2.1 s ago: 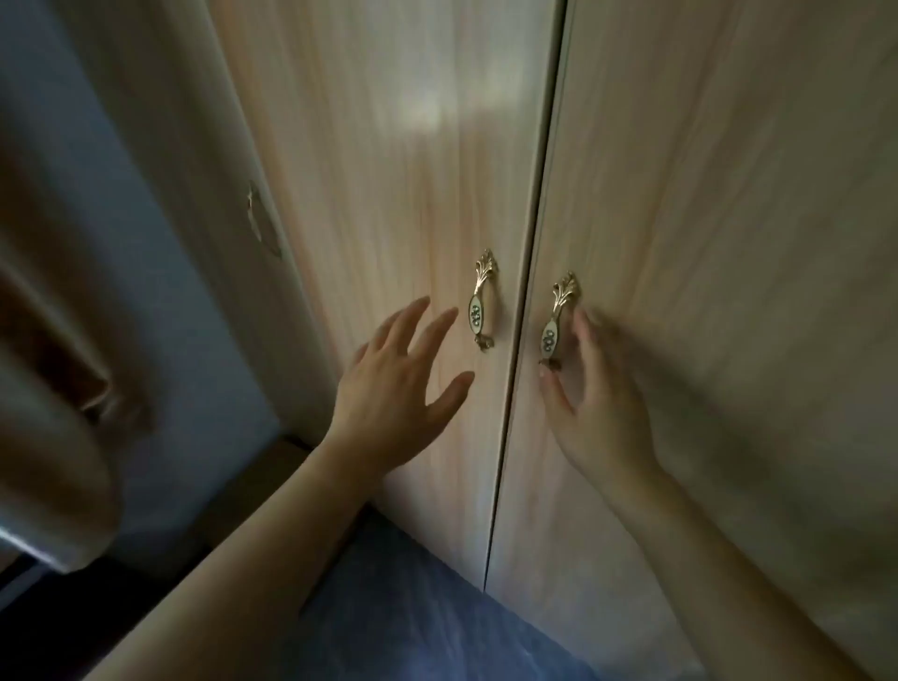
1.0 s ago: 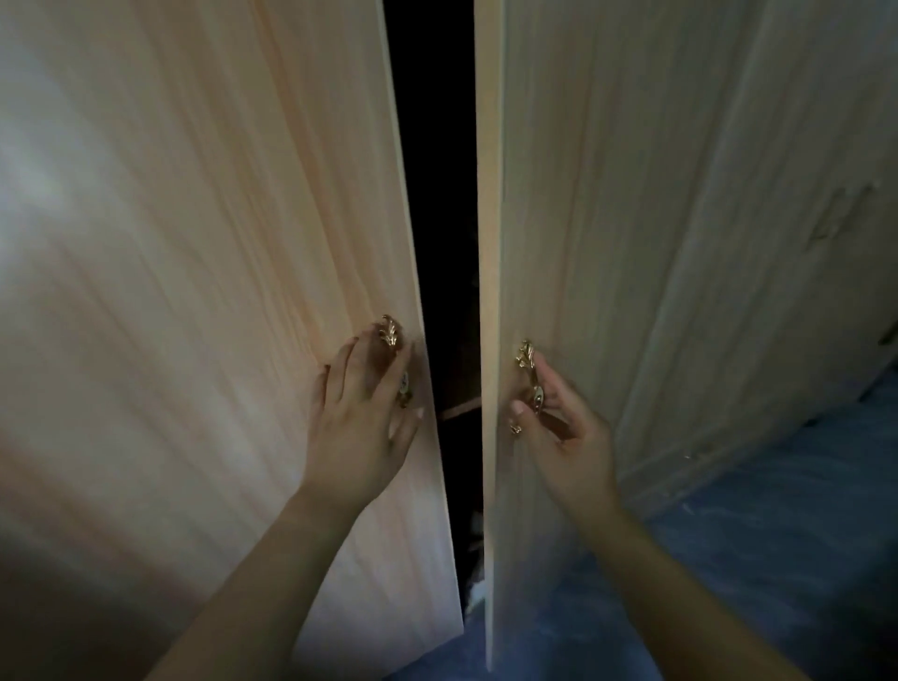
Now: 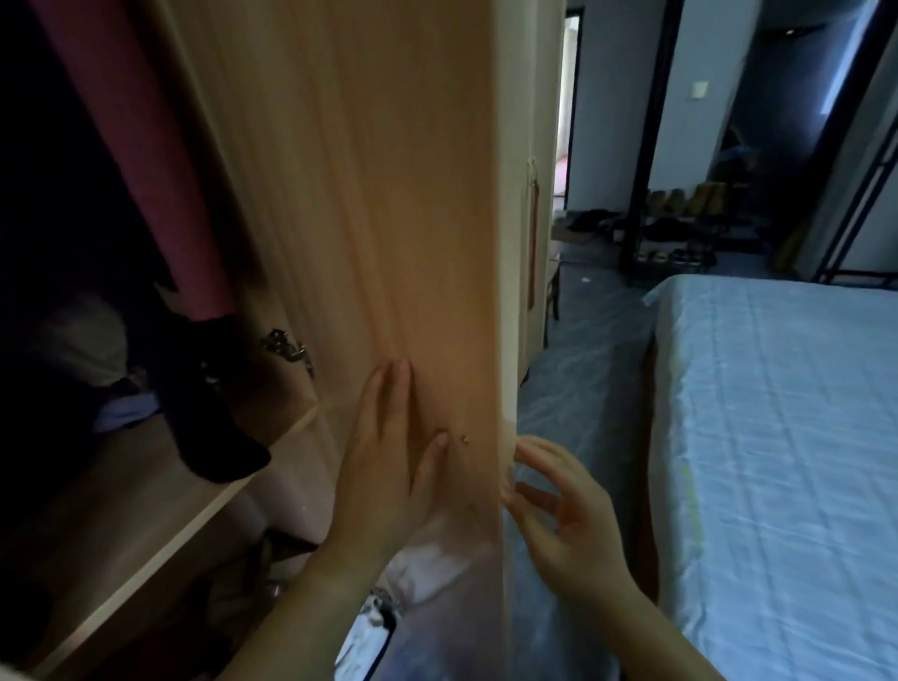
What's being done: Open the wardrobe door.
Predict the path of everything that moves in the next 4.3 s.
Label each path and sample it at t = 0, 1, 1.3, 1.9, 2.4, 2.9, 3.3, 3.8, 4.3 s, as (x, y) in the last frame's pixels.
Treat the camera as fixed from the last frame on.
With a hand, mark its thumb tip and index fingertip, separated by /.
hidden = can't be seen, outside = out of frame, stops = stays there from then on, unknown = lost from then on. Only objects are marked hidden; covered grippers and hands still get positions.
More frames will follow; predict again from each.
wooden wardrobe door with brass handle: (393, 267) (443, 251) (435, 286) (435, 286) (435, 286) (435, 286) hidden hidden hidden
left hand: (447, 430)/(400, 359) (517, 378)/(485, 314) (419, 481)/(401, 439) outside outside outside unknown
right hand: (501, 489)/(508, 436) (566, 392)/(576, 339) (504, 488)/(499, 444) outside outside outside unknown

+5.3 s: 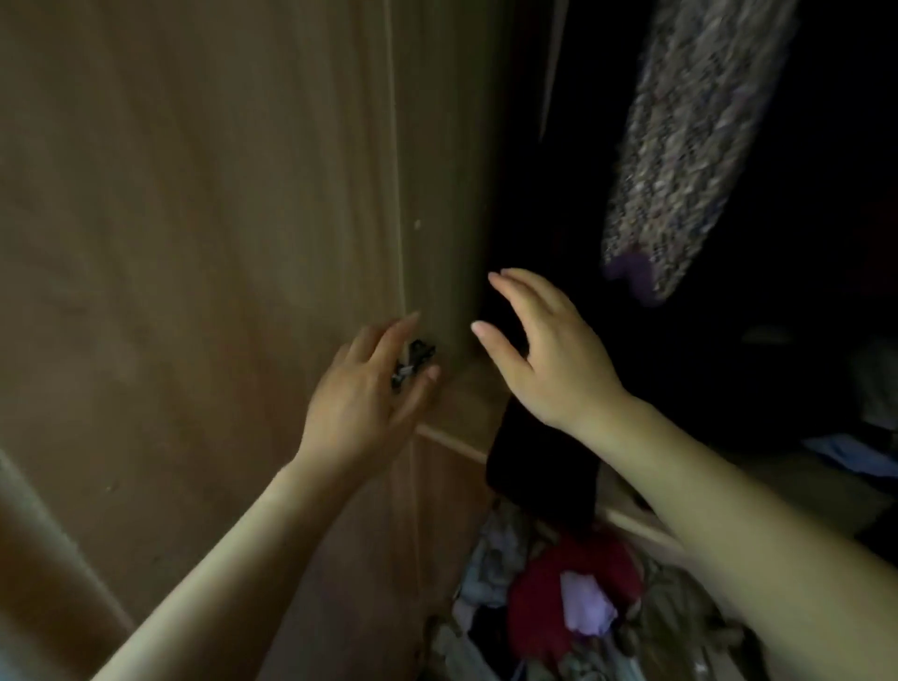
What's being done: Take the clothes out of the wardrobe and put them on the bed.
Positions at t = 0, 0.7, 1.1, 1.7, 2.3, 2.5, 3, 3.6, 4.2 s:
black garment on teal hanger: (554, 267) (554, 267) (554, 267) outside outside outside outside (663, 197) (637, 395)
left hand: (436, 367)/(416, 312) outside outside outside outside outside outside (592, 59)/(588, 31) (537, 204)/(552, 210)
right hand: (478, 320)/(490, 270) outside outside outside outside outside outside (841, 19)/outside outside

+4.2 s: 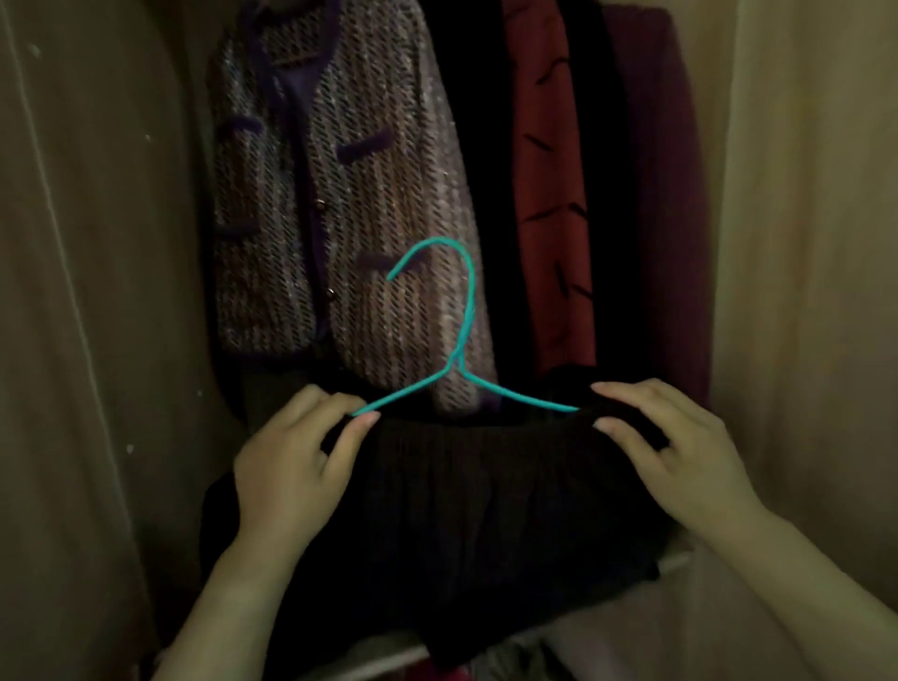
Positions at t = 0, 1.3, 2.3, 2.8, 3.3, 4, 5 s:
purple tweed jacket on pink hanger: (344, 197) (344, 197) (344, 197) (344, 197) (344, 197) (344, 197) (363, 186)

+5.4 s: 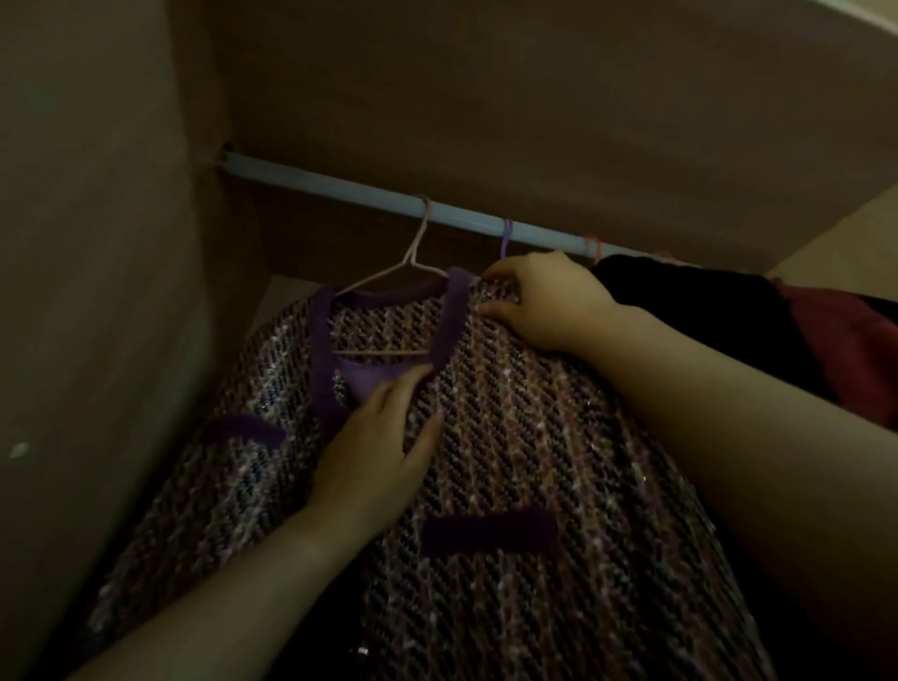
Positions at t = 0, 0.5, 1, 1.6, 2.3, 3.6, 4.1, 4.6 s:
purple tweed jacket on pink hanger: (435, 506) (458, 466) (443, 496) outside hidden hidden hidden hidden
left hand: (445, 407)/(437, 354) (454, 353)/(448, 307) (366, 322)/(356, 294) (337, 476)/(342, 447) unknown
right hand: (474, 302)/(481, 276) (505, 248)/(499, 238) (526, 242)/(517, 238) (623, 505)/(614, 474) unknown

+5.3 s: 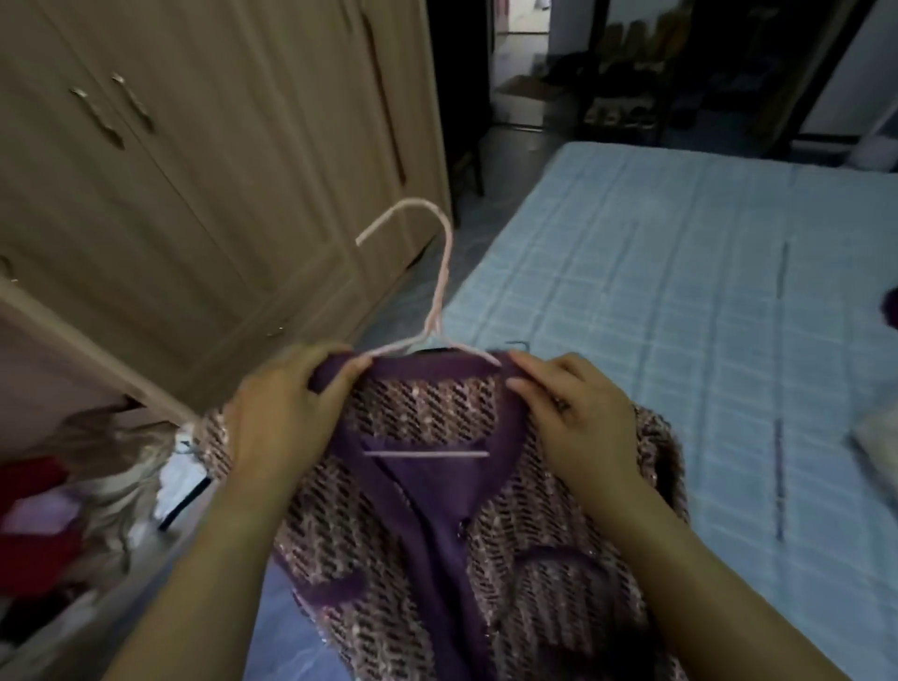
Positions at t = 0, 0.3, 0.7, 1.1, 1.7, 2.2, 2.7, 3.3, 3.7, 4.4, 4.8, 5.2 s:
purple tweed jacket on pink hanger: (449, 541) (444, 487) (470, 490) (537, 405) stops
left hand: (365, 358)/(355, 352) (423, 291)/(415, 296) (454, 327)/(457, 313) (442, 393)/(432, 376) (112, 550)/(107, 529) outside unknown
right hand: (517, 375)/(512, 345) (509, 329)/(511, 311) (497, 339)/(515, 337) (474, 401)/(499, 388) (168, 535)/(206, 503) outside unknown

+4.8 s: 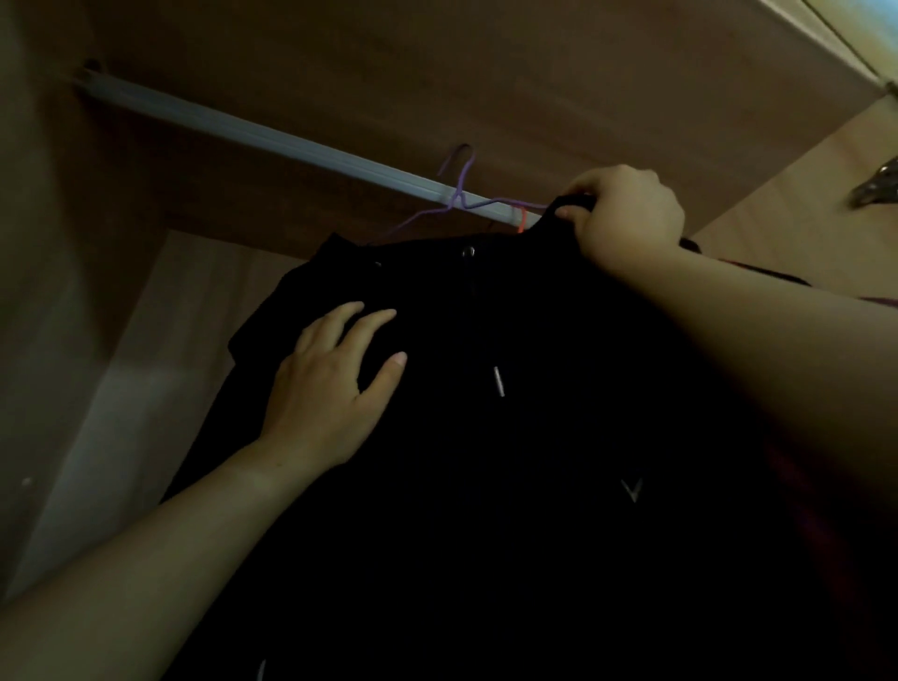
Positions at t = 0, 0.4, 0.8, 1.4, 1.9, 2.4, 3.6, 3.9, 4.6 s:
black drawstring pants on purple hanger: (477, 463) (501, 570) outside hidden hidden hidden hidden hidden hidden
left hand: (403, 351)/(398, 304) (379, 347)/(362, 285) outside unknown
right hand: (563, 202)/(557, 198) (646, 268)/(637, 257) outside unknown

